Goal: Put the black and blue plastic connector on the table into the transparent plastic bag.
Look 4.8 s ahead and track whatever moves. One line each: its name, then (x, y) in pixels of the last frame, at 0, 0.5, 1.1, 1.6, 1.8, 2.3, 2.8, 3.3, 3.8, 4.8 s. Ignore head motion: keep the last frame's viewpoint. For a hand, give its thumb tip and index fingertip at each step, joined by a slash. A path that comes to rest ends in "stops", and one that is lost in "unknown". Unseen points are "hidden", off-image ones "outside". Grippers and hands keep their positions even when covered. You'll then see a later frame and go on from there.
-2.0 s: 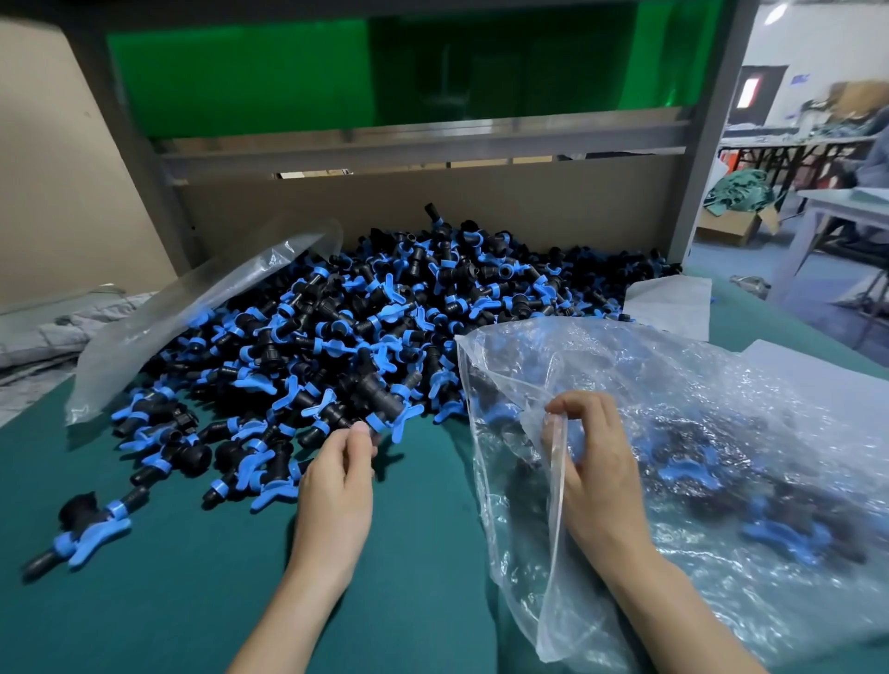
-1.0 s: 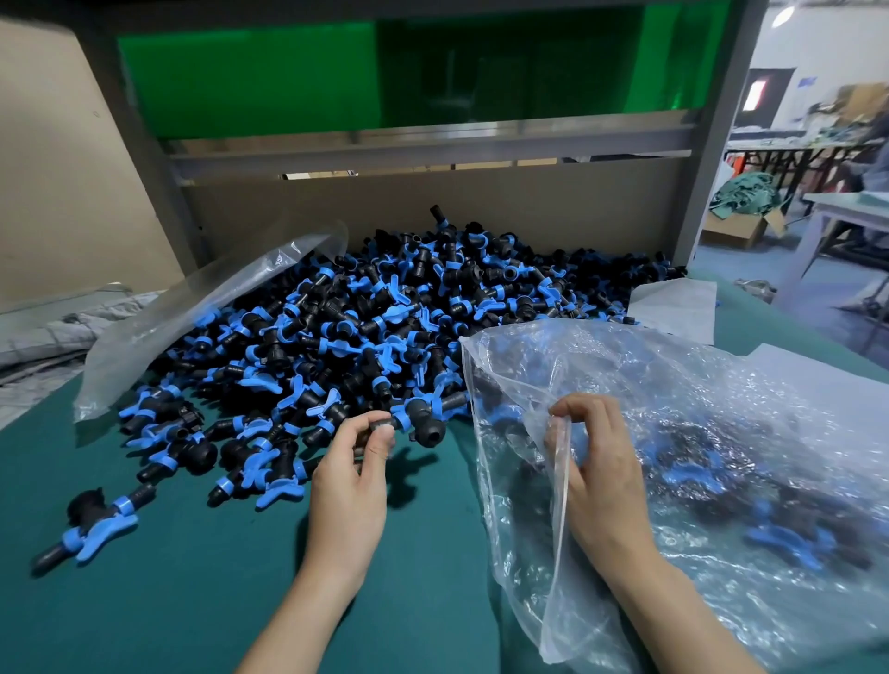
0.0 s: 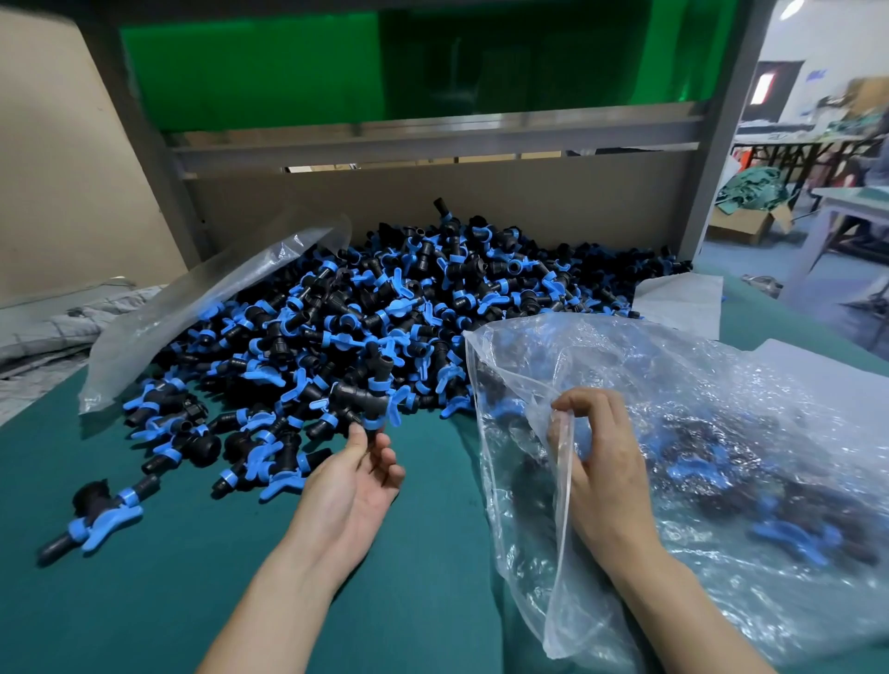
transparent plastic bag: (674, 477) (673, 476) (672, 477) (671, 477) (674, 478) (744, 486) (759, 495) (683, 485) (678, 482) (674, 482)
black and blue plastic connector: (375, 404) (399, 401) (406, 405) (398, 409) (419, 413) hidden hidden hidden hidden hidden
black and blue plastic connector: (338, 410) (338, 410) (338, 410) (338, 410) (338, 410) (338, 410) (338, 410) (338, 410) (335, 407) (410, 405)
left hand: (361, 424)/(382, 428) (369, 425)/(384, 419) (372, 422)/(386, 425) (354, 410)/(376, 434) (383, 416)/(398, 437) (549, 393)/(565, 411) (520, 406)/(537, 402) (352, 450)/(334, 431) (318, 439)/(303, 433) (385, 427)/(392, 411)
right hand: (553, 420)/(554, 406) (552, 419)/(554, 406) (553, 419)/(554, 409) (554, 421)/(553, 408) (557, 415)/(557, 404) (568, 394)/(570, 373) (581, 392)/(578, 378) (565, 422)/(568, 410) stops

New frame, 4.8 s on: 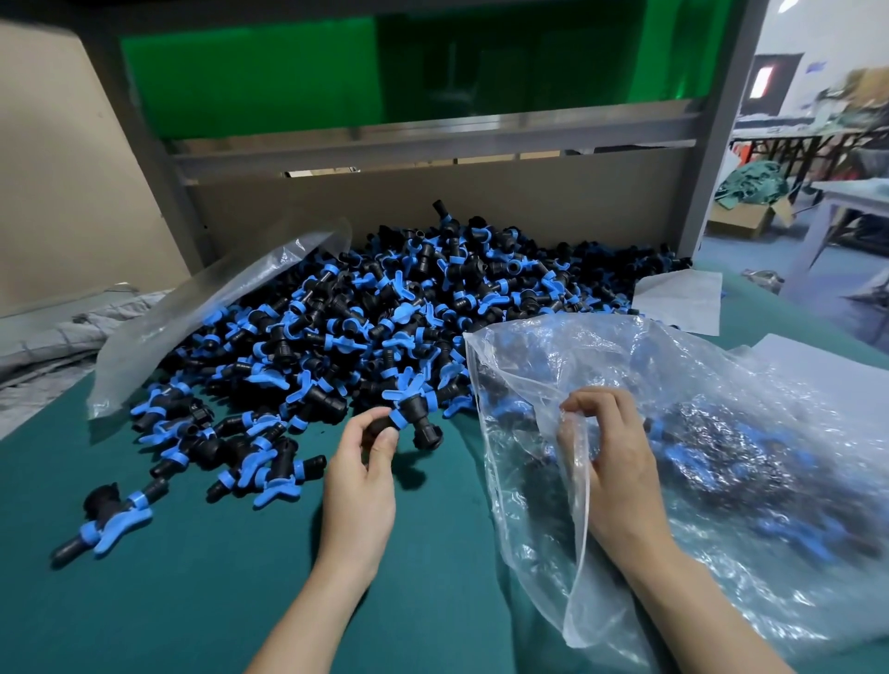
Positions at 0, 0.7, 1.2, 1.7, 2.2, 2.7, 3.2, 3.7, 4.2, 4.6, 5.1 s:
transparent plastic bag: (674, 477) (673, 476) (673, 476) (673, 475) (675, 475) (698, 480) (732, 479) (682, 481) (676, 480) stops
black and blue plastic connector: (413, 406) (417, 404) (417, 411) (395, 395) (400, 397) (524, 417) hidden hidden hidden hidden hidden
black and blue plastic connector: (279, 477) (279, 477) (279, 477) (279, 477) (279, 477) (279, 477) (279, 477) (284, 457) (372, 479) (345, 477) (340, 479)
black and blue plastic connector: (250, 466) (250, 466) (250, 466) (250, 466) (250, 466) (250, 466) (250, 466) (251, 451) (385, 447) (443, 454) (443, 454)
left hand: (388, 428)/(395, 412) (387, 425)/(403, 437) (381, 420)/(411, 461) (376, 419)/(409, 432) (393, 428)/(402, 410) (522, 429)/(527, 417) (584, 414)/(596, 416) (310, 456)/(267, 448) (388, 469)/(397, 412) (356, 476)/(317, 480) (328, 497)/(307, 504)
right hand: (561, 421)/(564, 407) (559, 424)/(563, 409) (559, 424)/(562, 408) (558, 424)/(563, 408) (556, 426)/(563, 407) (558, 414)/(564, 394) (559, 423)/(568, 401) (540, 430)/(540, 418) stops

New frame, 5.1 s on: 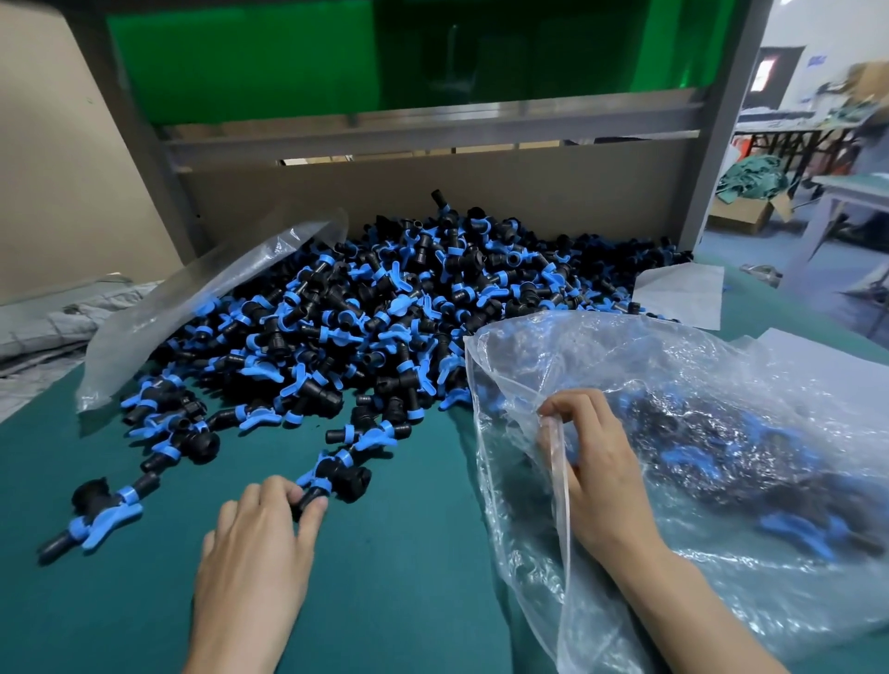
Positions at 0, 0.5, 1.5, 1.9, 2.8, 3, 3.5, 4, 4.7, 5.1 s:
transparent plastic bag: (674, 475) (681, 480) (671, 476) (669, 477) (671, 479) (675, 475) (707, 460) (703, 471) (673, 470) (670, 471)
black and blue plastic connector: (335, 475) (398, 436) (399, 388) (412, 389) (410, 398) (428, 391) hidden hidden hidden hidden
black and blue plastic connector: (368, 434) (368, 434) (368, 434) (368, 434) (368, 434) (368, 434) (368, 434) (396, 441) (430, 450) (434, 446)
left hand: (323, 493)/(301, 500) (359, 445)/(363, 431) (381, 408)/(393, 396) (385, 404)/(397, 422) (392, 424)/(393, 403) (398, 417)/(405, 403) (624, 418)/(620, 403) (490, 415)/(512, 415) (392, 462)/(397, 431) (464, 484)/(431, 479)
right hand: (542, 424)/(541, 416) (541, 425)/(541, 416) (546, 424)/(545, 415) (545, 424)/(546, 416) (546, 421)/(545, 417) (555, 419)/(554, 408) (564, 412)/(572, 381) (549, 422)/(560, 389) (539, 420)/(545, 395) (544, 420)/(547, 395)

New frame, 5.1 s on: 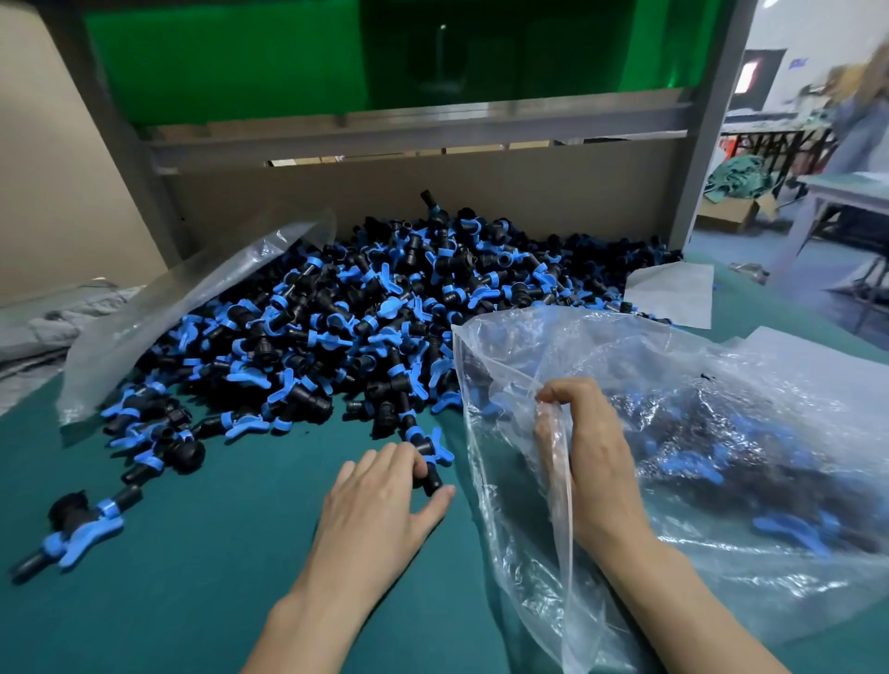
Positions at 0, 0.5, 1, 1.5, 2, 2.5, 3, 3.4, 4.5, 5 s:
transparent plastic bag: (665, 472) (665, 473) (664, 473) (661, 473) (660, 472) (654, 472) (656, 472) (656, 470) (656, 471) (687, 471)
black and blue plastic connector: (425, 452) (405, 428) (406, 430) (408, 429) (370, 418) (359, 432) (384, 423) (380, 414) (409, 408) (505, 422)
left hand: (457, 489)/(423, 485) (350, 427)/(376, 425) (354, 418)/(379, 437) (357, 417)/(378, 439) (344, 419)/(366, 425) (339, 410)/(361, 419) (351, 409)/(374, 407) (363, 417)/(349, 390) (376, 422)/(375, 400) (480, 427)/(480, 412)

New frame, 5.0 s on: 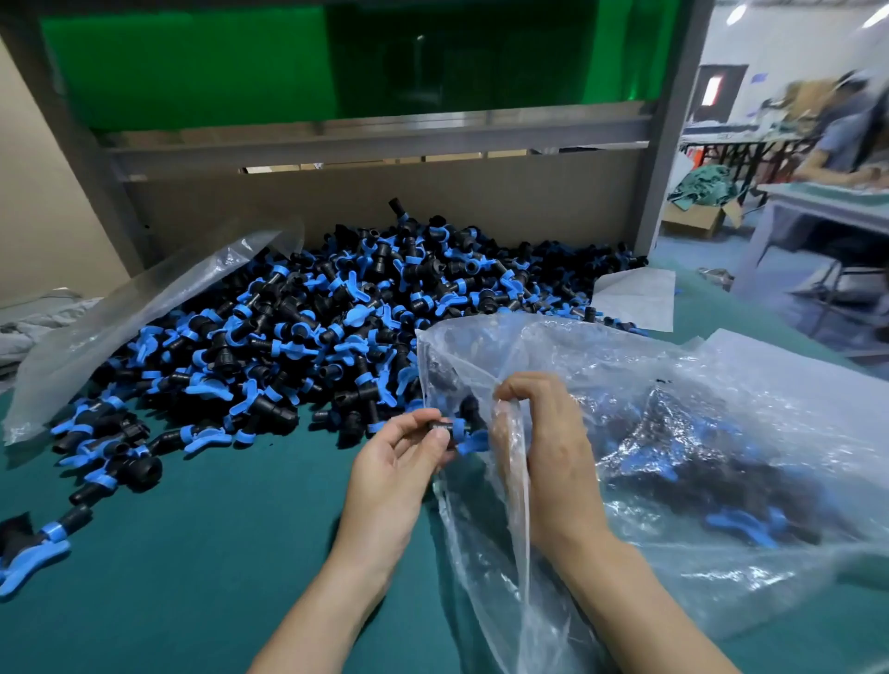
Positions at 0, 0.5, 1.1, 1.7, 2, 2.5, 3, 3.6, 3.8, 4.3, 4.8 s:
transparent plastic bag: (639, 472) (653, 470) (629, 476) (620, 470) (617, 470) stops
black and blue plastic connector: (349, 420) (349, 420) (349, 420) (322, 406) (308, 425) (331, 409) (363, 414) (378, 418) (371, 416) (336, 409) (355, 417)
right hand: (495, 413)/(500, 392) (507, 412)/(514, 385) (491, 425)/(489, 410) (499, 421)/(490, 404) (501, 425)/(491, 405) (500, 426)/(490, 406) (502, 429)/(491, 404) (498, 428)/(490, 403) (500, 430)/(490, 403) (498, 433)/(490, 404) (507, 442)/(489, 406)

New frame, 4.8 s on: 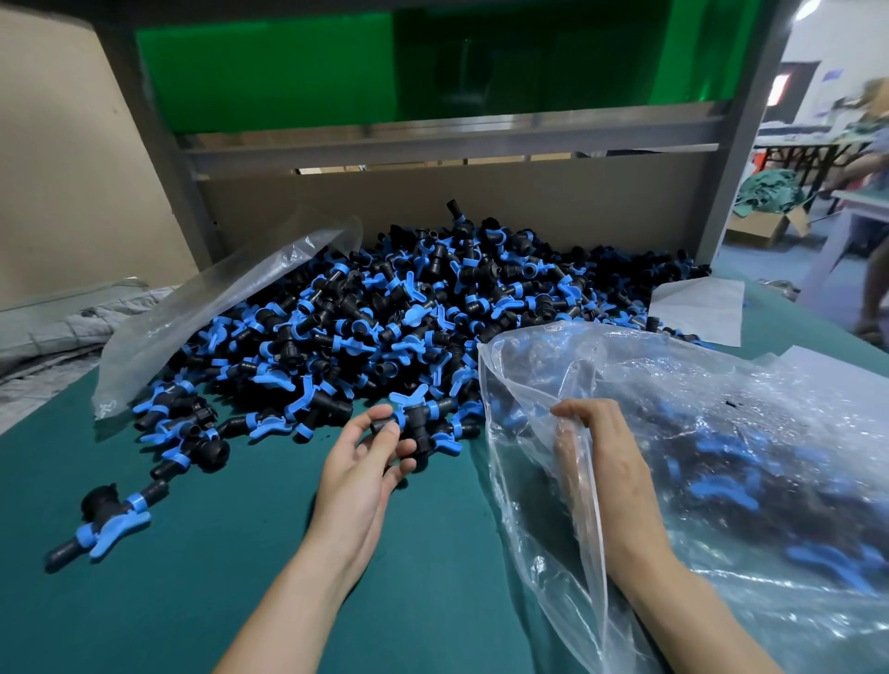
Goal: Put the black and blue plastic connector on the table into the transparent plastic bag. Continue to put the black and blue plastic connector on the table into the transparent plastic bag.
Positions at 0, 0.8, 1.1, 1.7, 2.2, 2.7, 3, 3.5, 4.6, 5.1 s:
transparent plastic bag: (683, 491) (714, 487) (712, 482) (692, 485) (684, 485) (681, 482) (683, 486) (685, 490) (676, 484) (674, 483)
black and blue plastic connector: (442, 434) (442, 434) (442, 434) (442, 434) (432, 427) (437, 415) (432, 408) (433, 415) (431, 407) (425, 409)
right hand: (566, 452)/(551, 414) (560, 425)/(568, 387) (562, 430)/(561, 389) (566, 439)/(556, 407) (567, 442)/(557, 409) (568, 447)/(554, 410) (568, 445)/(558, 410) (569, 448)/(559, 411) (564, 451)/(554, 411) (566, 456)/(553, 413)

